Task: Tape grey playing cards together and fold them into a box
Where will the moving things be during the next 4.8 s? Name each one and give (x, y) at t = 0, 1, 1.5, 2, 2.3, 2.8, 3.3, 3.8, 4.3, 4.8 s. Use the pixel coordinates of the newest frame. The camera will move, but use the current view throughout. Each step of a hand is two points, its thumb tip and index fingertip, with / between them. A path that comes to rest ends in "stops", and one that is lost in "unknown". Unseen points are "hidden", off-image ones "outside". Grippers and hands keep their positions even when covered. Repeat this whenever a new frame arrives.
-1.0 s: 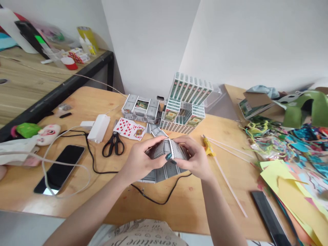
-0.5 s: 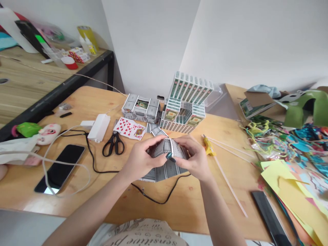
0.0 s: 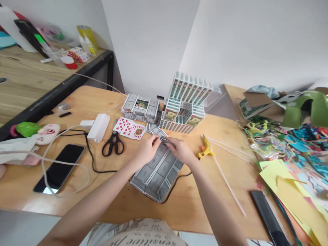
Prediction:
left hand: (161, 140)/(163, 139) (158, 144)/(161, 143) (158, 144)/(160, 145) (158, 144)/(162, 143) (159, 145)/(162, 144) (159, 144)/(162, 143) (159, 145)/(162, 145) (159, 145)/(162, 144) (160, 144)/(164, 143) (159, 146)/(163, 142)
right hand: (167, 144)/(162, 139) (166, 145)/(165, 143) (167, 148)/(163, 147) (166, 144)/(164, 148) (166, 145)/(164, 146) (167, 145)/(165, 145) (167, 145)/(166, 146) (166, 146)/(163, 143) (167, 145)/(163, 142) (165, 145)/(162, 146)

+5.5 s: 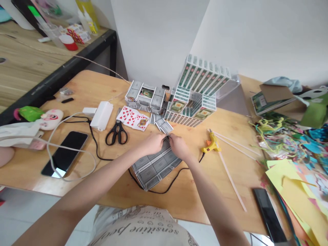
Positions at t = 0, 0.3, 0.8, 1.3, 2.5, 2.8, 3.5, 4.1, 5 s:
grey playing-card box: (157, 163) (157, 162) (158, 157) (156, 152) (156, 156) (157, 155) (162, 152) (162, 146) (159, 156)
left hand: (162, 141)/(167, 140) (159, 143)/(164, 144) (156, 139)/(164, 136) (158, 128)/(161, 124) (155, 127)/(159, 128) (150, 136)/(155, 127) (158, 141)/(164, 131) (165, 149)/(175, 140) (142, 140)/(148, 131)
right hand: (170, 138)/(166, 139) (171, 139)/(167, 138) (175, 138)/(172, 129) (177, 133)/(171, 130) (168, 133)/(165, 131) (175, 137)/(174, 130) (182, 144)/(179, 134) (176, 147)/(172, 128) (182, 147)/(180, 137)

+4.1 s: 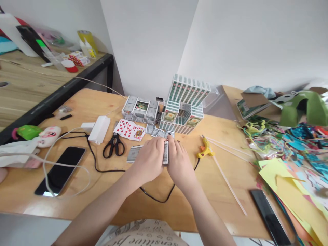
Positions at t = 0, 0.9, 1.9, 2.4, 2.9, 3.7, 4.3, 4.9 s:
grey playing-card box: (158, 153) (156, 164) (156, 158) (158, 154) (155, 162) (154, 163) (153, 160) (155, 158)
left hand: (160, 156)/(169, 146) (139, 150)/(145, 141) (143, 139)/(148, 139) (135, 137)/(142, 135) (146, 140)/(149, 137) (148, 136)/(155, 135) (141, 149)/(145, 141) (141, 144)/(143, 143)
right hand: (171, 153)/(165, 136) (177, 153)/(175, 144) (174, 144)/(168, 144) (178, 148)/(173, 148) (167, 143)/(165, 135) (164, 146)/(161, 139) (174, 151)/(175, 154) (167, 143)/(164, 138)

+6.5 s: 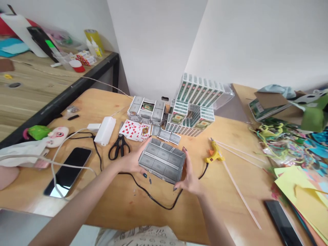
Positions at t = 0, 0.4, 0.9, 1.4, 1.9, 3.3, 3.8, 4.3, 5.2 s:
grey playing-card box: (162, 161) (162, 162) (161, 161) (166, 146) (165, 155) stops
left hand: (147, 175)/(149, 139) (144, 174)/(151, 142) (144, 173)/(151, 143) (143, 139)/(153, 138) (145, 165)/(143, 145) (154, 162)/(145, 138) (155, 161)/(146, 137) (154, 160)/(144, 137) (144, 159)/(146, 139)
right hand: (174, 189)/(186, 152) (173, 189)/(181, 155) (173, 182)/(179, 153) (191, 149)/(178, 150) (189, 151)/(187, 151) (177, 154)/(183, 141) (176, 155)/(184, 142) (175, 160)/(181, 142) (187, 162)/(182, 147)

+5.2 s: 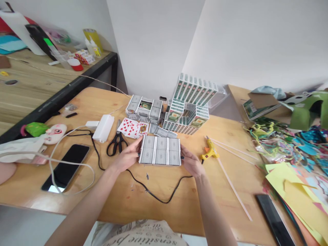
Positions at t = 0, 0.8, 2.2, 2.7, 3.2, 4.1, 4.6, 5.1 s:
grey playing-card box: (160, 150) (160, 150) (160, 150) (164, 140) (159, 150) (161, 158) (159, 163) (158, 160)
left hand: (141, 154)/(144, 136) (141, 155)/(143, 142) (147, 144)/(144, 134) (143, 142)/(141, 130) (131, 140)/(136, 136) (139, 157)/(141, 150) (153, 136)/(161, 132) (152, 143)/(156, 133)
right hand: (183, 157)/(178, 144) (181, 156)/(179, 147) (173, 144)/(175, 137) (191, 147)/(189, 142) (192, 154)/(192, 147) (192, 149)/(186, 142) (185, 141)/(175, 138) (186, 138)/(176, 135)

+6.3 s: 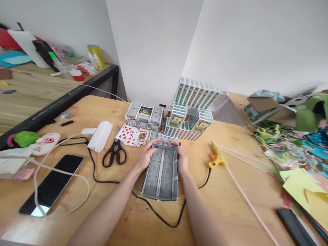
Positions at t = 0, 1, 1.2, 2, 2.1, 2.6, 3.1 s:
grey playing-card box: (161, 172) (162, 164) (162, 165) (162, 166) (162, 167) (162, 165) (164, 170)
left hand: (156, 148)/(161, 140) (147, 143)/(150, 134) (141, 149)/(145, 139) (149, 163)/(151, 149) (152, 166)/(150, 149) (142, 160)/(138, 143) (159, 147)/(159, 147)
right hand: (179, 145)/(172, 143) (181, 147)/(179, 142) (186, 152)/(182, 146) (179, 159)/(176, 151) (180, 159)/(177, 151) (182, 158)/(182, 149) (192, 157)/(185, 153)

